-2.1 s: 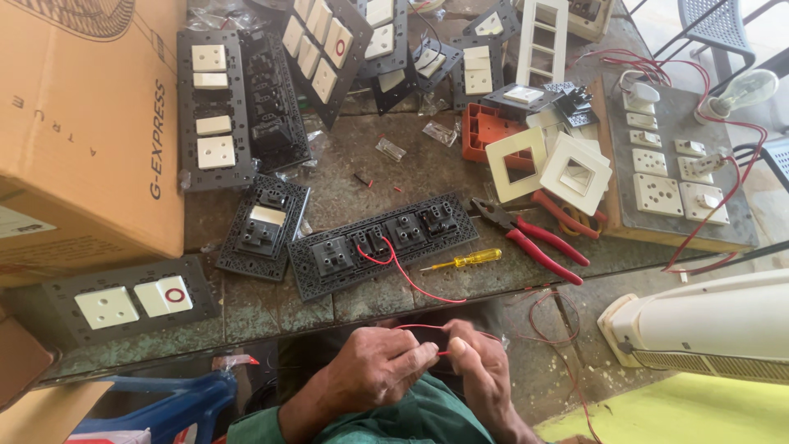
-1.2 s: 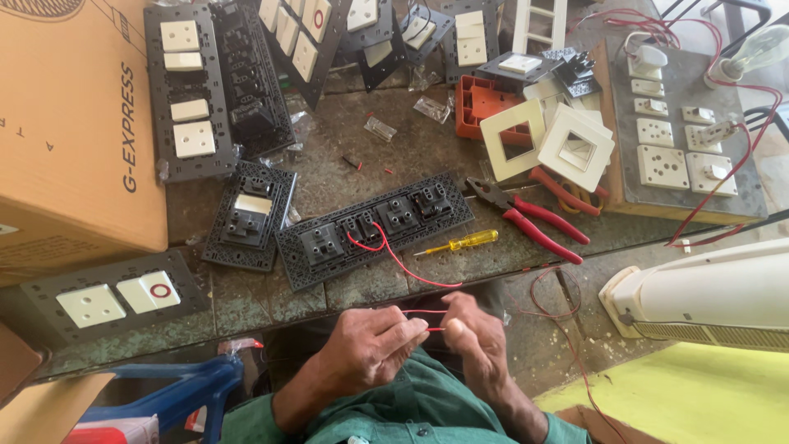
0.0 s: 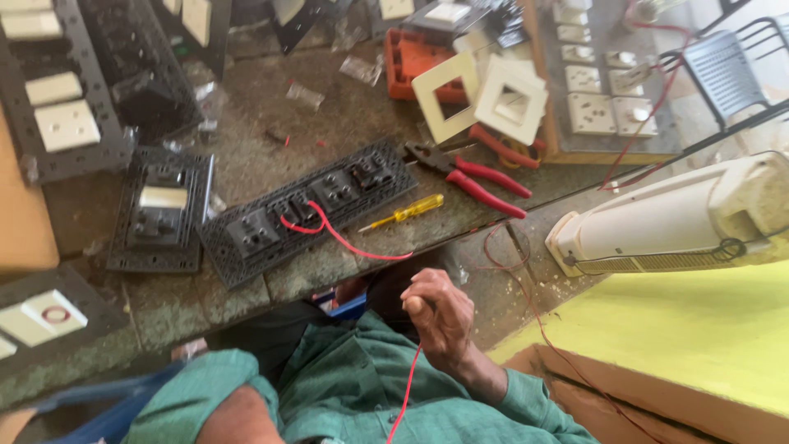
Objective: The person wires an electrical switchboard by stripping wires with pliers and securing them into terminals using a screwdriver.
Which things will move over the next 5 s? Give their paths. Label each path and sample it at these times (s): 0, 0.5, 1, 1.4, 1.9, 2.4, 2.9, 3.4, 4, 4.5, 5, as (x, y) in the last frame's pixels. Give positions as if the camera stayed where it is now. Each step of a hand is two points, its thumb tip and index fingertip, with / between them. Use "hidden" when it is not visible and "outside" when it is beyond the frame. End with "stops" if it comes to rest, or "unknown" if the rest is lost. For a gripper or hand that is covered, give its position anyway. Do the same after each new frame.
long red wire: (406, 397) (376, 290) (372, 286) (371, 288) (376, 278) (364, 289) (359, 287) (364, 288) (340, 291) (275, 316) (263, 311)
yellow screwdriver: (408, 212) (408, 212) (408, 212) (408, 212) (408, 212) (408, 212) (408, 212) (408, 212) (408, 212) (383, 220) (375, 218)
left hand: (253, 330)/(245, 323) (330, 304)/(326, 296) (360, 284)/(353, 275) (360, 285)/(353, 276) (372, 299)/(369, 281) (351, 290)/(344, 281) (348, 294)/(343, 288) (349, 294)/(342, 292) (316, 314)/(320, 285) (221, 273)/(207, 267) (218, 260)/(203, 255)
right hand: (409, 301)/(409, 295) (407, 301)/(414, 290) (380, 269)/(387, 259) (378, 266)/(383, 259) (382, 258)/(383, 254) (372, 271)/(368, 263) (365, 280)/(368, 274) (362, 289)/(369, 268) (348, 281)/(351, 273) (398, 225)/(395, 209) (361, 206)/(382, 184)

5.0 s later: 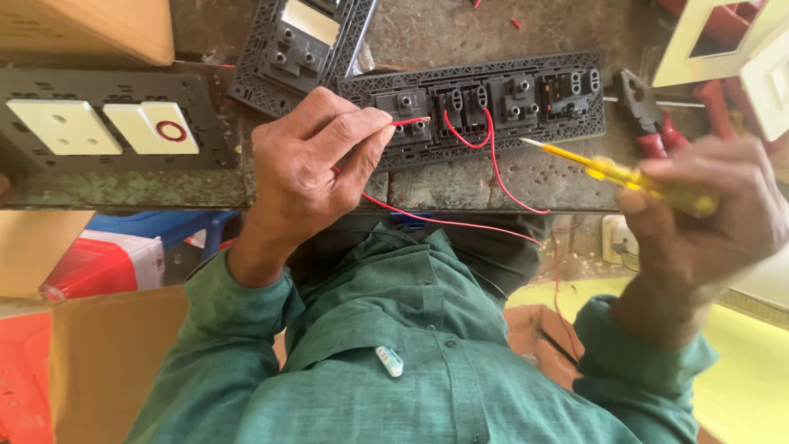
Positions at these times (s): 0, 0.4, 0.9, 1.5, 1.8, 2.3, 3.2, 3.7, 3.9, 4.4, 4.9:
long red wire: (419, 218) (402, 216) (397, 212) (394, 224) stops
yellow screwdriver: (629, 178) (550, 87) (501, 78) (467, 73) (469, 67) (459, 85) (445, 90) (452, 83) (450, 85) (452, 79) (445, 84)
left hand: (390, 128)/(383, 115) (400, 111)/(391, 104) (398, 114)/(386, 112) (398, 125)/(382, 124) (389, 124)/(379, 125) (396, 124)/(380, 119) (404, 121)/(383, 120) stops
right hand: (635, 155)/(678, 136) (542, 92)/(600, 55) (491, 93)/(530, 48) (462, 86)/(468, 41) (449, 76)/(468, 29) (456, 68)/(471, 50) (454, 102)/(438, 56) (458, 101)/(452, 36) (456, 100)/(449, 35) (454, 92)/(443, 47) (442, 99)/(438, 41)

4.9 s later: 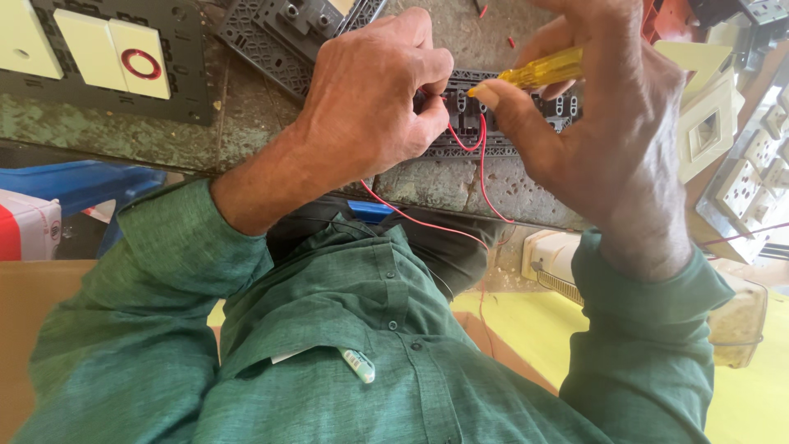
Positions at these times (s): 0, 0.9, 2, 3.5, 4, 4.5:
yellow screwdriver: (533, 73) (533, 71) (527, 73) (516, 76) (507, 64) (512, 69)
right hand: (511, 89)/(548, 25) (513, 94)/(566, 17) (495, 89)/(555, 18) (481, 83)/(553, 10) (492, 74)/(551, 7) (503, 76)/(555, 28)

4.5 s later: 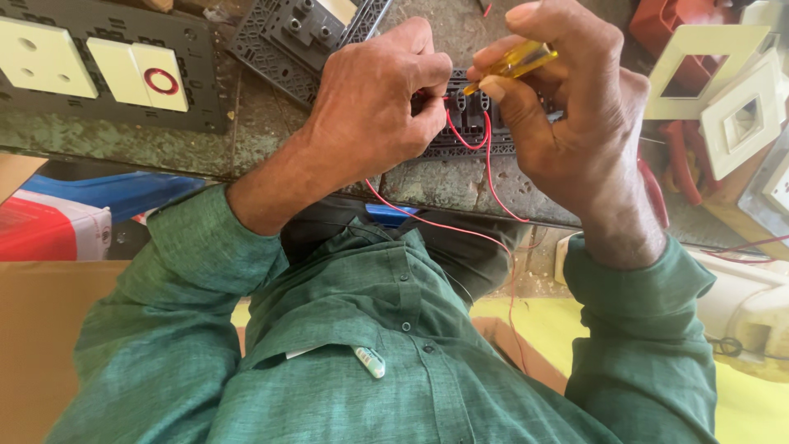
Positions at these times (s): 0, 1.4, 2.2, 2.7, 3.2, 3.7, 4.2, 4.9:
long red wire: (397, 210) (398, 193) (400, 188) (384, 212) (369, 235) (369, 216) (375, 220) (369, 223)
yellow screwdriver: (512, 67) (526, 46) (582, 157) (576, 184) stops
red-handled pliers: (651, 187) (651, 187) (651, 187) (645, 178) (639, 169) (684, 273) (611, 280) (526, 252)
left hand: (441, 102)/(425, 95) (404, 117)/(414, 41) (374, 136)/(374, 125) (384, 152)/(388, 145) (391, 155)/(392, 153) (380, 147)/(379, 139) (382, 142)/(378, 136) (394, 149)/(394, 145)
right hand: (496, 77)/(540, 26) (521, 53)/(564, 32) (604, 181)/(618, 168) (613, 209)/(634, 191) (630, 209)/(664, 183) (670, 331)/(639, 279) (585, 335)/(606, 273) (497, 316)/(481, 251)

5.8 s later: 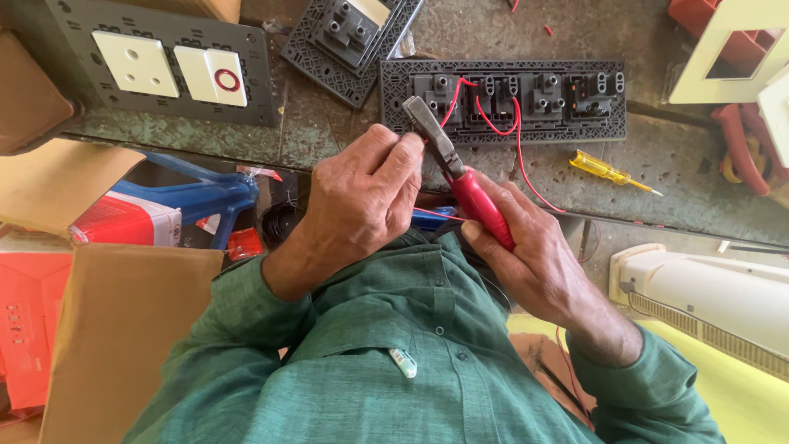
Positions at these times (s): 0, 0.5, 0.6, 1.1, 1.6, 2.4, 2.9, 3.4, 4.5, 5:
long red wire: (419, 210) (415, 212) (423, 213) (408, 198) (433, 201) (473, 202) (479, 196) stops
red-handled pliers: (459, 176) (459, 180) (460, 182) (496, 198) (560, 205) (554, 147) (557, 139) (558, 144) (546, 123) (588, 124)
short red wire piece: hidden hidden (458, 95) (458, 95) (486, 112) (556, 82) (546, 84) hidden hidden (520, 73)
left hand: (418, 164)/(421, 138) (418, 164)/(424, 146) (420, 175)/(424, 169) (418, 122)/(426, 98) (475, 119)/(490, 96) (532, 95)/(530, 90) (521, 107)/(526, 97) (527, 112)/(528, 104) (503, 71)/(488, 88) (496, 73)/(492, 88)
right hand: (465, 230)/(469, 170) (460, 224)/(466, 177) (462, 225)/(467, 180) (508, 247)/(482, 229) (572, 265)/(526, 206) (541, 204)/(539, 155) (530, 197)/(559, 133) (537, 205)/(559, 140) (553, 169)/(517, 150) (591, 177)/(548, 153)

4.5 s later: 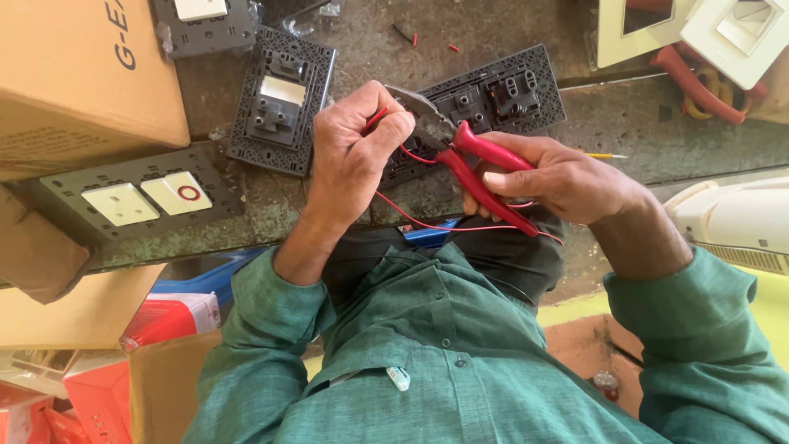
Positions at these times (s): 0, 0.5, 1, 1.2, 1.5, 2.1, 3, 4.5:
long red wire: (425, 226) (431, 226) (438, 221) (439, 224) (437, 221) (458, 221) (445, 227) (461, 224)
red-handled pliers: (459, 146) (491, 136) (626, 119) (623, 105) (650, 91) (674, 167) (494, 192) (507, 107)
short red wire piece: hidden (412, 117) (422, 125) (427, 132) (421, 127) (444, 130) (459, 148) (435, 126)
left hand: (405, 114)/(400, 132) (400, 118)/(404, 130) (413, 136)/(418, 124) (417, 138)/(421, 128) (415, 135)/(414, 132) (432, 144)/(436, 135) (455, 157)/(453, 148) (430, 134)/(423, 140)
right hand: (488, 179)/(458, 168) (521, 178)/(484, 163) (621, 161)/(651, 111) (619, 144)/(651, 98) (648, 147)/(677, 99) (633, 248)/(636, 170) (498, 236)/(499, 191) (524, 156)/(499, 135)

